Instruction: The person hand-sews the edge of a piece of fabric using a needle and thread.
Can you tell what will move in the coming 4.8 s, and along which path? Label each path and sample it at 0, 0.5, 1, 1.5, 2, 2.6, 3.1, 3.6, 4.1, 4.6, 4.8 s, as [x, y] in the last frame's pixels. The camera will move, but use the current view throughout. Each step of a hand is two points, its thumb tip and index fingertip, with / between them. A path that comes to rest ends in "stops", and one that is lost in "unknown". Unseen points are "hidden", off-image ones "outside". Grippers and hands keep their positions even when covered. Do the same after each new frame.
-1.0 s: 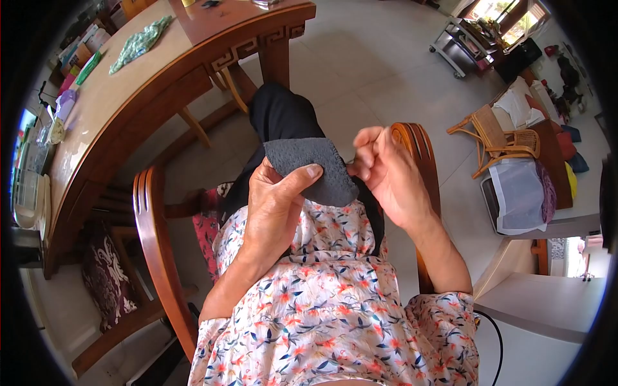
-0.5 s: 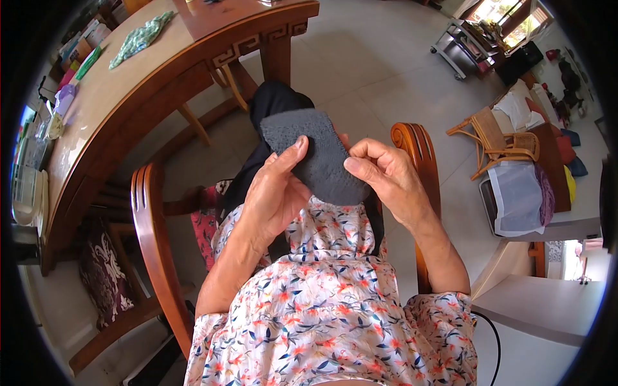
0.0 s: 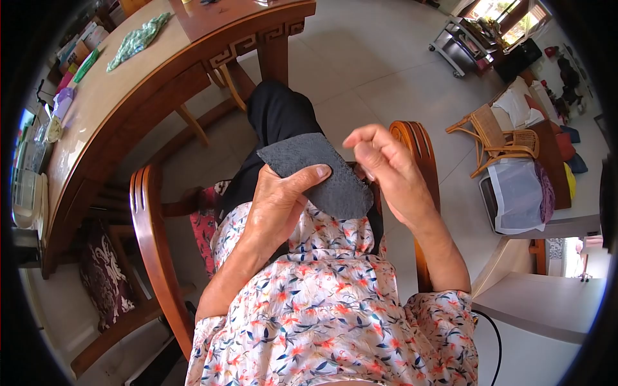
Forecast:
sewing needle with dark thread: hidden [346, 161] [345, 164] [344, 165] [345, 161] [346, 161] [367, 147] [380, 133] [342, 167] stops
left hand: [327, 170]/[322, 158] [320, 167]/[315, 153] [319, 171]/[316, 157] [320, 176]/[320, 161] [321, 181]/[321, 160] [290, 163]/[299, 163] [317, 182]/[317, 161] [317, 182]/[316, 161] [316, 179]/[315, 160] [319, 182]/[320, 164] [319, 182]/[320, 164]
right hand: [359, 145]/[352, 153] [353, 166]/[348, 164] [349, 171]/[341, 167] [347, 172]/[341, 169] [348, 170]/[343, 165] [350, 168]/[346, 164] [373, 148]/[372, 144] [403, 130]/[400, 130] [344, 172]/[340, 170] stops

